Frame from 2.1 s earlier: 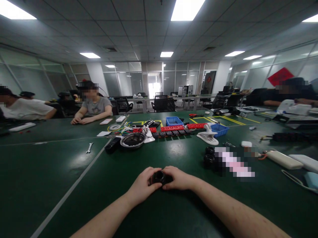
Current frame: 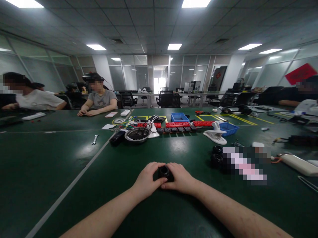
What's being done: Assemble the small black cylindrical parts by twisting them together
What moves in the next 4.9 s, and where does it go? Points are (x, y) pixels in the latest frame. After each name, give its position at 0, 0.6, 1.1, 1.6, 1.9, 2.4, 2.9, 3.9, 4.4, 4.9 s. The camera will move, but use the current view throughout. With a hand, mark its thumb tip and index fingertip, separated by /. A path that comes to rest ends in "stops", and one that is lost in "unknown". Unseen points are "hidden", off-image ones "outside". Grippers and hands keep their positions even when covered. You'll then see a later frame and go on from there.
right hand: (162, 187)/(164, 172) (162, 184)/(168, 174) (167, 183)/(166, 175) (162, 188)/(165, 172) (168, 184)/(167, 177) (161, 184)/(166, 173) (165, 184)/(167, 176) (165, 184)/(168, 175) (167, 185)/(163, 174) (163, 185)/(166, 173)

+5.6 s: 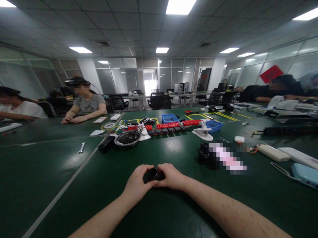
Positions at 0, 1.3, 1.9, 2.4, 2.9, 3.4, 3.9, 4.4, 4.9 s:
right hand: (154, 187)/(159, 177) (153, 187)/(154, 171) (155, 186)/(158, 175) (156, 184)/(156, 174) (152, 186)/(157, 173) (156, 184)/(159, 175) (156, 183)/(155, 172) (154, 183)/(159, 175) (158, 182)/(157, 175)

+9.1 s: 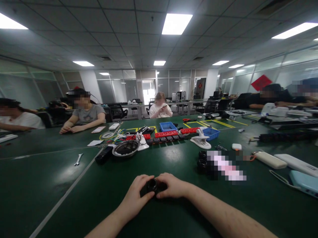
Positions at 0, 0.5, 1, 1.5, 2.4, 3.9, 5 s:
black cylindrical threaded fitting: (152, 186) (151, 185) (152, 186) (153, 184) (120, 173) (99, 165) (91, 168)
left hand: (151, 192)/(155, 177) (154, 190)/(153, 178) (153, 191)/(155, 177) (152, 190)/(149, 172) (125, 175)/(119, 171) (106, 162)/(106, 164) (96, 166)/(89, 162)
right hand: (158, 200)/(156, 188) (151, 197)/(158, 187) (156, 199)/(158, 187) (151, 201)/(151, 176) (154, 187)/(154, 175) (155, 184)/(152, 180) (154, 185)/(152, 185)

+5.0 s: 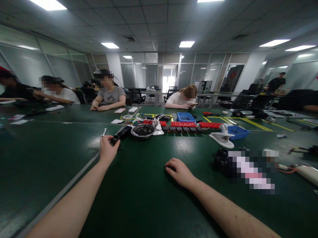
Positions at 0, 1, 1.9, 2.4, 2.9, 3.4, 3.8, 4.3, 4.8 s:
black cylindrical threaded fitting: (222, 154) (222, 154) (222, 154) (222, 154) (222, 154) (223, 156) (186, 151) (167, 170) (167, 171)
left hand: (118, 140)/(113, 136) (117, 141)/(114, 136) (114, 143)/(111, 139) (115, 138)/(107, 131) (158, 162)/(152, 169) (157, 163)/(155, 147) (157, 163)/(154, 147) (162, 178)/(163, 158) (167, 178)/(170, 167)
right hand: (167, 168)/(165, 168) (167, 169)/(164, 168) (167, 170)/(165, 168) (166, 169)/(165, 168) (183, 147)/(189, 160) (218, 149)/(224, 148) (185, 152)/(185, 145) (170, 185)/(167, 165) (171, 185)/(166, 172)

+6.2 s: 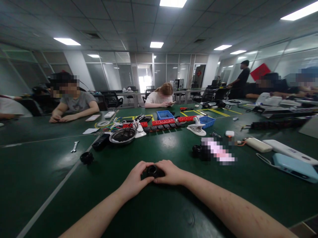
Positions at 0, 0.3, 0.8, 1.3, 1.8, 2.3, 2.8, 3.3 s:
right hand: (154, 183)/(153, 171) (156, 184)/(159, 175) (152, 185)/(153, 171) (153, 185)/(158, 175) (156, 182)/(156, 174) (150, 187)/(157, 172) (155, 185)/(155, 175) (152, 186)/(154, 171)

